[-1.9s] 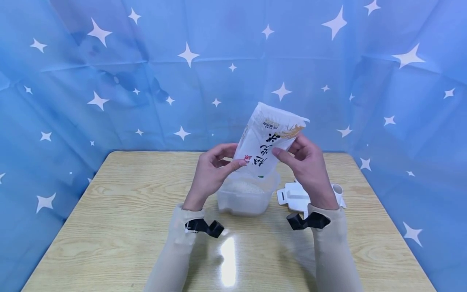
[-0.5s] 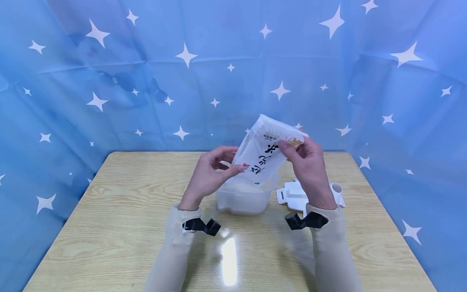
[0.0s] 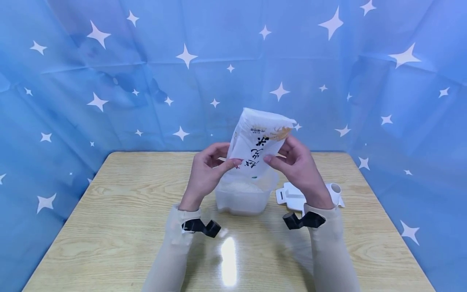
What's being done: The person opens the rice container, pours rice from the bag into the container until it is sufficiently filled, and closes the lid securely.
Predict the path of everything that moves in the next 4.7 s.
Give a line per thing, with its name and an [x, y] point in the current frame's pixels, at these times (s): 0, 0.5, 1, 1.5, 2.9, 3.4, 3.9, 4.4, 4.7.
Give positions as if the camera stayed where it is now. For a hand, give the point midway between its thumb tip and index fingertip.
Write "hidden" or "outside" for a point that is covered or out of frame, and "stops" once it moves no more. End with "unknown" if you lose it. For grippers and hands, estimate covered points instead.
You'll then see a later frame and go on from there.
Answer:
white rice bag: [256, 146] [252, 142] [262, 141] [257, 156] [246, 230] [248, 249] [256, 262] stops
left hand: [243, 154] [241, 150] [235, 152] [228, 161] [231, 180] stops
right hand: [272, 146] [267, 147] [278, 144] [276, 158] [260, 218] [256, 237] [256, 245] [257, 244] [261, 237]

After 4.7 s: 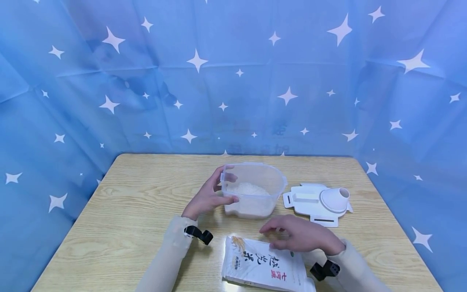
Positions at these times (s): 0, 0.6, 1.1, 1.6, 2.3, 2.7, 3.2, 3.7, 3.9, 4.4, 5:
white container lid with spout: [318, 201] [318, 201] [318, 201] [318, 201] [313, 200] [315, 198] [317, 188] [315, 177] [314, 173] [304, 169] [278, 170]
right hand: [270, 240] [283, 216] [296, 202] [308, 197] [311, 196] [313, 192] [316, 181] [316, 169] [316, 165] [305, 162] [276, 164]

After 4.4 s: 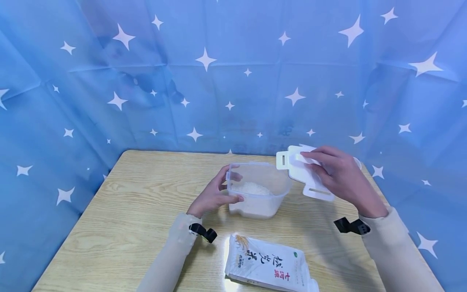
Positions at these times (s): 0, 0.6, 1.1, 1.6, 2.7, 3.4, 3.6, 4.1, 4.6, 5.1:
white container lid with spout: [315, 170] [288, 170] [272, 174] [262, 176] [258, 179] stops
right hand: [312, 163] [283, 164] [266, 168] [254, 168] [247, 170] [247, 170] [247, 170] [252, 170] [258, 176] [256, 195]

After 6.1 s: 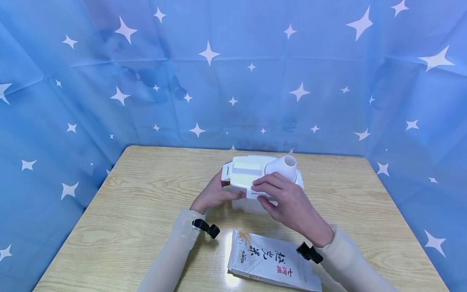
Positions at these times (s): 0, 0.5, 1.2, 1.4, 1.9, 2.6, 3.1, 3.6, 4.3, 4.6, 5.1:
clear plastic rice container: [250, 204] [250, 204] [250, 204] [250, 204] [250, 204] [250, 204] [250, 204] [250, 204] [266, 200] stops
left hand: [249, 180] [249, 180] [249, 181] [249, 181] [249, 181] [240, 175] [243, 180] [251, 188] [259, 191] [257, 188] [251, 178]
right hand: [262, 195] [261, 195] [262, 195] [262, 195] [263, 196] [279, 175] [289, 163] stops

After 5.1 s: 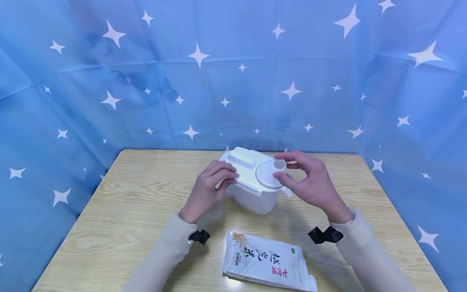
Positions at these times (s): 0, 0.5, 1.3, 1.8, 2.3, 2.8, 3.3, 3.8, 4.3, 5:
left hand: [242, 179] [236, 171] [246, 186] [250, 188] [247, 182] [242, 177] stops
right hand: [282, 167] [272, 173] [271, 176] [269, 176] [266, 177] [260, 177] [261, 178] [261, 182] stops

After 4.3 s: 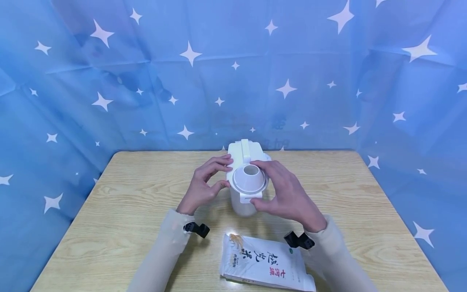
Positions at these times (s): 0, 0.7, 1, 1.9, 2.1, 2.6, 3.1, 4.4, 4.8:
left hand: [237, 178] [238, 178] [244, 178] [253, 179] [250, 178] [241, 175] [240, 176] [242, 190] [239, 189]
right hand: [257, 182] [259, 183] [270, 168] [271, 164] [270, 166] [270, 178] [276, 167] [259, 158] [262, 160]

